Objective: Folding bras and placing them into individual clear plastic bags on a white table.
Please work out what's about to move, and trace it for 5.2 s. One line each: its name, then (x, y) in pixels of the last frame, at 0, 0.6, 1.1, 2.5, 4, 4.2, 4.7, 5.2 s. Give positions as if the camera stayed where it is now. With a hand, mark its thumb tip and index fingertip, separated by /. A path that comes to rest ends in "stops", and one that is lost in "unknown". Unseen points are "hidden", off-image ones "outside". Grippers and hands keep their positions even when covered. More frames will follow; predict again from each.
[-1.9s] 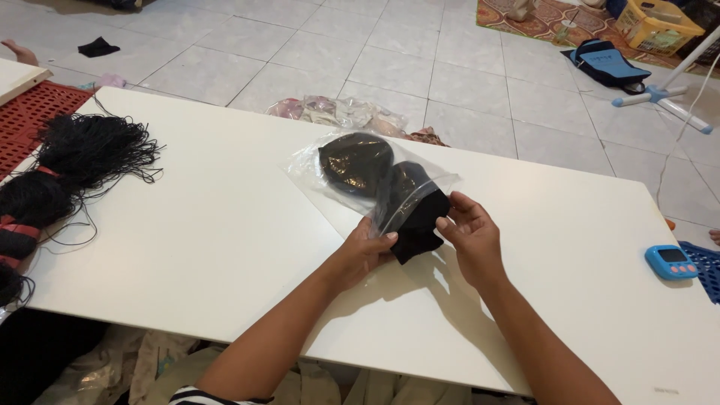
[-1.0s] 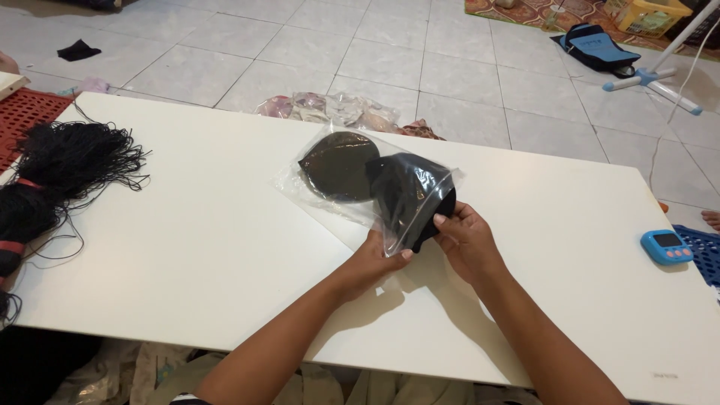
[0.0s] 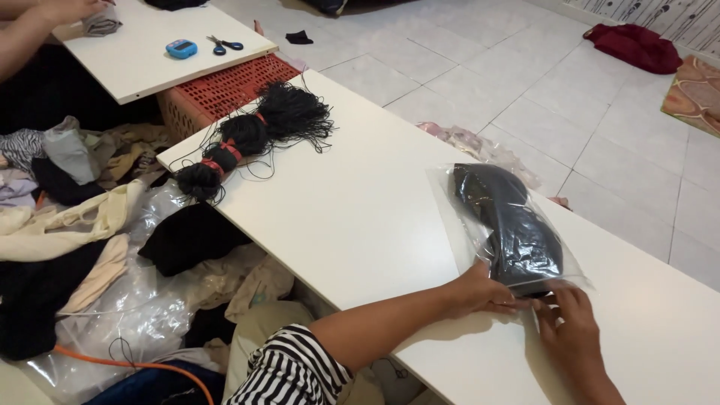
black bra: (506, 225) (496, 220) (499, 219) (494, 235) (517, 235) (517, 236) (511, 239) (510, 238)
clear plastic bag: (509, 227) (498, 224) (500, 225) (497, 241) (522, 246) (523, 247) (513, 249) (511, 247)
left hand: (509, 299)/(516, 275) (510, 298)/(517, 273) (502, 289)/(503, 270) (522, 239)/(518, 205) (486, 305)/(488, 290) (484, 299)/(489, 288) (473, 293)/(487, 280) (476, 303)/(484, 295)
right hand: (535, 309)/(545, 286) (531, 291)/(545, 288) (523, 285)/(537, 288) (494, 299)/(490, 277) (504, 282)/(504, 280) (504, 280)/(505, 282) (518, 302)/(528, 286) (518, 304)/(530, 299)

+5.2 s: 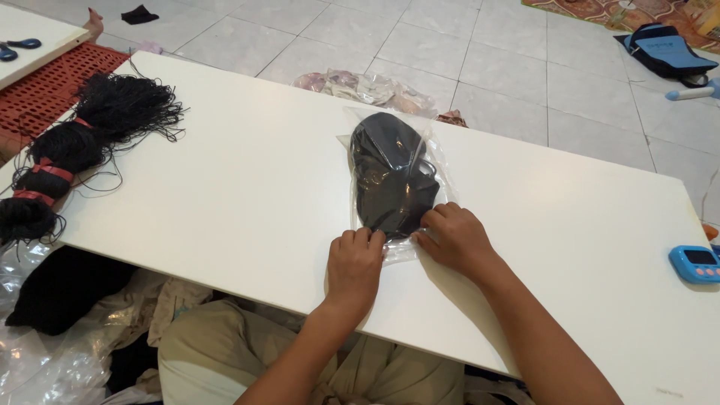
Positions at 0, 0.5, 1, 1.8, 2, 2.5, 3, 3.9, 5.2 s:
black bra: (391, 174) (388, 177) (389, 179) (383, 189) (389, 196) (388, 202) (396, 198) (396, 192) (400, 189)
clear plastic bag: (395, 182) (391, 188) (392, 188) (387, 203) (393, 211) (392, 213) (395, 211) (391, 204) (401, 200)
left hand: (378, 248)/(381, 239) (371, 239)/(371, 239) (377, 259)/(370, 243) (413, 203)/(391, 159) (413, 204)/(389, 163) (411, 205)/(390, 166) (413, 201)/(390, 163) (408, 192)/(395, 157) (370, 271)/(371, 256)
right hand: (418, 234)/(426, 225) (401, 240)/(407, 201) (398, 247)/(414, 200) (404, 177)/(418, 159) (387, 159)/(409, 140) (363, 150)/(369, 133) (372, 137)/(390, 126) (392, 259)/(420, 200) (412, 277)/(407, 259)

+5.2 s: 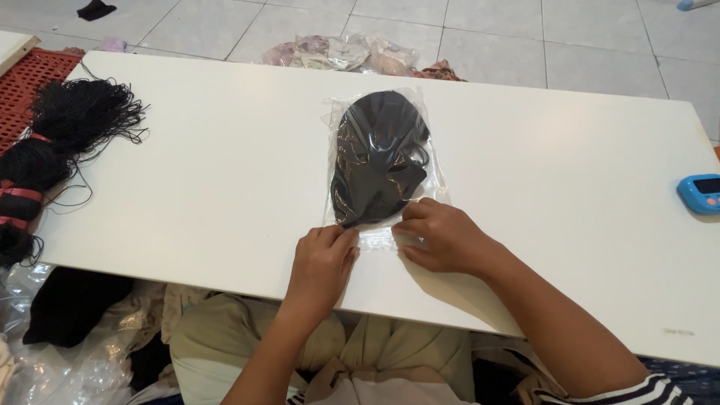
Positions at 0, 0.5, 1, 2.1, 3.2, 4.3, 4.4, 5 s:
black bra: (379, 158) (375, 157) (384, 158) (384, 160) (387, 122) (383, 127) stops
clear plastic bag: (381, 169) (378, 167) (386, 167) (382, 174) (390, 129) (386, 135) stops
left hand: (359, 248)/(359, 232) (377, 249)/(373, 235) (378, 243)/(373, 234) (382, 132)/(349, 113) (381, 188)/(381, 190) (421, 188)/(418, 187) stops
right hand: (404, 247)/(397, 230) (411, 238)/(407, 234) (399, 240)/(401, 227) (405, 253)/(401, 218) (446, 185)/(445, 182) (440, 189)/(439, 182) (443, 190)/(442, 181) (444, 189)/(443, 189)

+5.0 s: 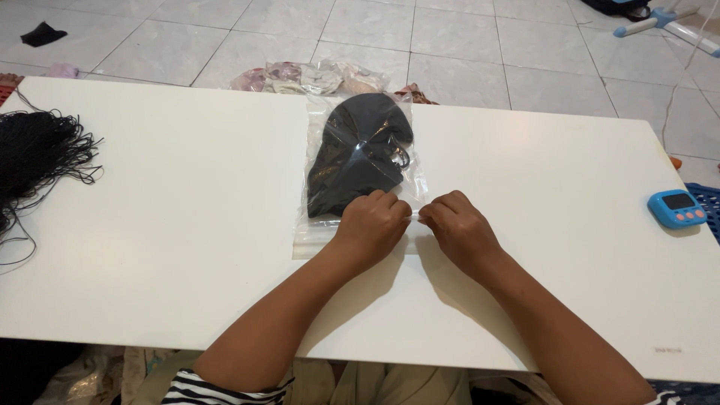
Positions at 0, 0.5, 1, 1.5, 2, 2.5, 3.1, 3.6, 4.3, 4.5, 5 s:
black bra: (360, 154) (360, 156) (361, 157) (362, 158) (364, 160) (363, 162) (368, 161) stops
clear plastic bag: (362, 162) (362, 164) (363, 165) (364, 165) (367, 168) (366, 170) (372, 168) (373, 170) (376, 166) stops
right hand: (424, 214)/(424, 214) (426, 214)/(424, 215) (427, 213)/(426, 216) (427, 212)/(429, 217) (419, 219)/(418, 219) (416, 216)/(421, 224) (414, 218)/(414, 219) (414, 216)/(419, 223) (412, 220)/(415, 223) (410, 219)/(416, 225) (415, 215)/(419, 220)

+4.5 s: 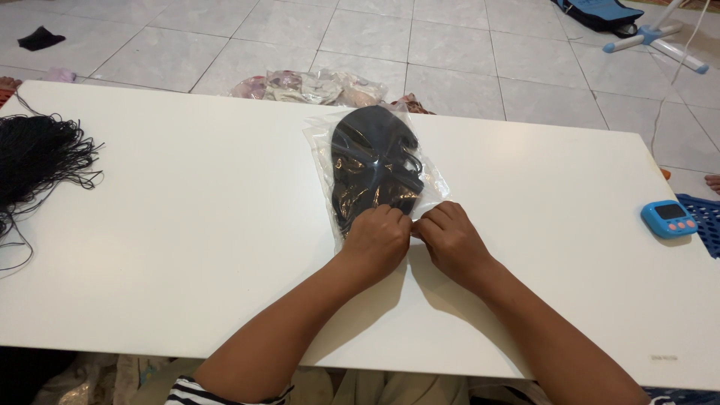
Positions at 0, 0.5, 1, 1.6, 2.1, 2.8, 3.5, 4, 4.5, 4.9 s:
left hand: (405, 229)/(399, 227) (395, 229)/(393, 227) (397, 232)/(398, 231) (394, 236)/(398, 237) (396, 231)/(400, 232) (401, 236)/(398, 228) (402, 224)/(401, 228) (404, 226)/(404, 226) (402, 220)/(402, 222) (396, 216)/(398, 219)
right hand: (411, 227)/(418, 233) (417, 223)/(420, 228) (409, 228)/(413, 231) (412, 231)/(416, 233) (411, 228)/(416, 231) (412, 230)/(416, 232) (412, 225)/(417, 230) (419, 225)/(423, 230) (420, 223)/(421, 223) (431, 221)/(433, 221)

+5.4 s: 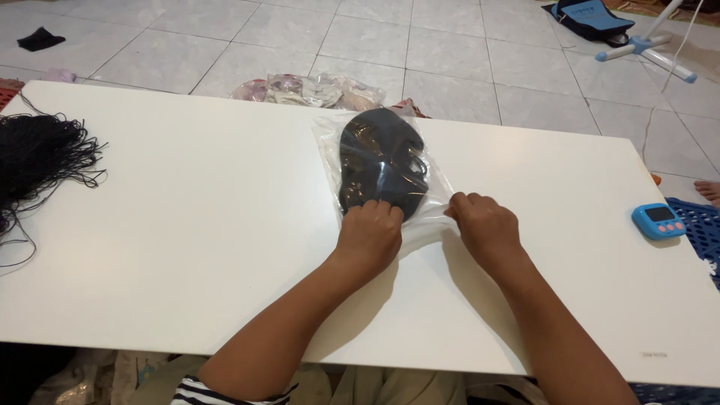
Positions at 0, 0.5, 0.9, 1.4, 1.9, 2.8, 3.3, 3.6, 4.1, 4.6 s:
left hand: (391, 226)/(390, 220) (392, 229)/(390, 223) (384, 230)/(384, 230) (385, 226)/(385, 229) (385, 230)/(387, 232) (389, 227)/(390, 225) (390, 229)/(393, 229) (392, 228)/(394, 228) (384, 227)/(387, 223) (378, 241)/(378, 241)
right hand: (453, 209)/(457, 209) (405, 230)/(406, 229) (410, 225)/(411, 225) (409, 225)/(409, 223) (405, 229)/(405, 226) (406, 227)/(407, 228) (407, 226)/(410, 229) (408, 225)/(411, 230) (404, 236)/(404, 228) (380, 208)/(377, 183)

